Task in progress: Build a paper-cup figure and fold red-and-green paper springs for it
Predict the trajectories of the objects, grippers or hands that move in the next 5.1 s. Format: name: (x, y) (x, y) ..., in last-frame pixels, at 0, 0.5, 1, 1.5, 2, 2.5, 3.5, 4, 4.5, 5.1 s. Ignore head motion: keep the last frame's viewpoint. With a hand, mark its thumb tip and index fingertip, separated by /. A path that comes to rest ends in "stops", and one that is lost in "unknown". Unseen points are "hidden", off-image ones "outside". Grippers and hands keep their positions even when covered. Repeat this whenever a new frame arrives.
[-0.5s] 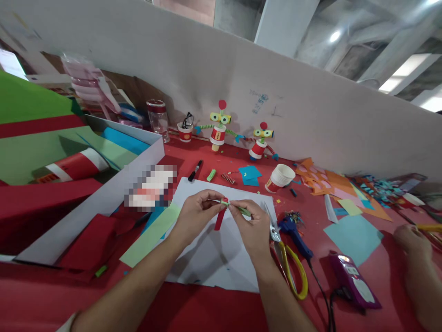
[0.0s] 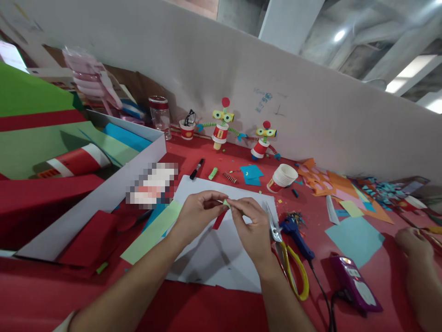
left hand: (228, 207)/(227, 199) (225, 208)/(225, 200) (225, 203)/(223, 191) (229, 205)/(227, 196) (229, 207)/(228, 197) (231, 207)/(229, 198) (233, 208)/(230, 200) (224, 198)/(222, 195) (224, 201)/(223, 198) (227, 203)/(225, 198)
right hand: (235, 208)/(225, 200) (233, 209)/(222, 203) (237, 202)/(241, 196) (231, 205)/(231, 198) (230, 208)/(232, 197) (231, 206)/(231, 200) (231, 206)/(229, 206) (238, 204)/(241, 200) (233, 210)/(224, 208) (234, 206)/(228, 206)

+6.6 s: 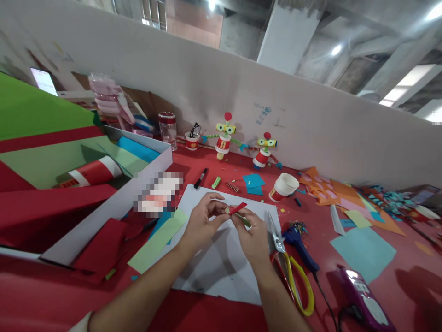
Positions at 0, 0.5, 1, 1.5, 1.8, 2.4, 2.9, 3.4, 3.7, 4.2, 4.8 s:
left hand: (231, 217)/(224, 201) (232, 215)/(230, 203) (226, 206)/(225, 204) (228, 211)/(231, 200) (228, 214)/(231, 207) (228, 215)/(231, 207) (229, 211)/(225, 204) (232, 213)/(228, 205) (229, 209)/(226, 203) (225, 205)/(221, 200) (230, 210)/(227, 205)
right hand: (232, 214)/(229, 211) (230, 214)/(229, 210) (236, 215)/(233, 204) (229, 219)/(227, 216) (231, 219)/(228, 215) (229, 218)/(227, 212) (230, 215)/(228, 208) (234, 212)/(232, 210) (245, 208)/(243, 208) (241, 210)/(241, 207) (247, 208)/(242, 214)

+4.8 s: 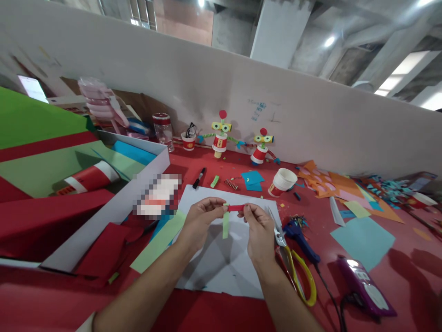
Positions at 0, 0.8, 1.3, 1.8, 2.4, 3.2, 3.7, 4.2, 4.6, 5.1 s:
right hand: (246, 205)/(241, 211) (234, 214)/(226, 212) (231, 211)/(229, 211) (234, 210)/(235, 211) (237, 211)/(237, 207) (233, 210)/(231, 208) (227, 214)/(230, 208) (226, 212)/(226, 207) (230, 210)/(227, 207) (232, 210)/(233, 213)

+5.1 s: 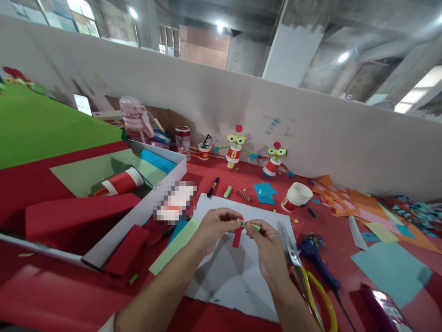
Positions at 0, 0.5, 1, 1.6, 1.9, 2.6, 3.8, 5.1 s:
right hand: (247, 222)/(247, 224) (247, 226)/(241, 221) (249, 227)/(241, 222) (250, 224)/(245, 223) (250, 222)/(249, 223) (247, 223)/(250, 227) (249, 223)/(249, 217) (244, 230)/(240, 217)

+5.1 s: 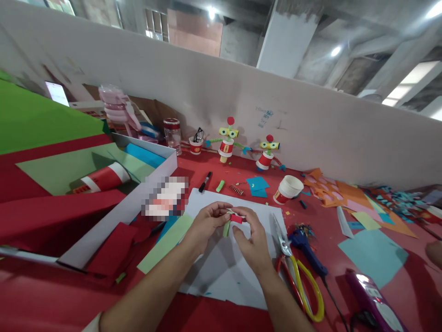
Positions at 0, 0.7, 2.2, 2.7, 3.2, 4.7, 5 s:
right hand: (235, 224)/(231, 211) (237, 216)/(235, 216) (237, 216)/(237, 216) (237, 217)/(240, 216) (238, 217)/(242, 216) (235, 218)/(233, 215) (234, 218)/(233, 216)

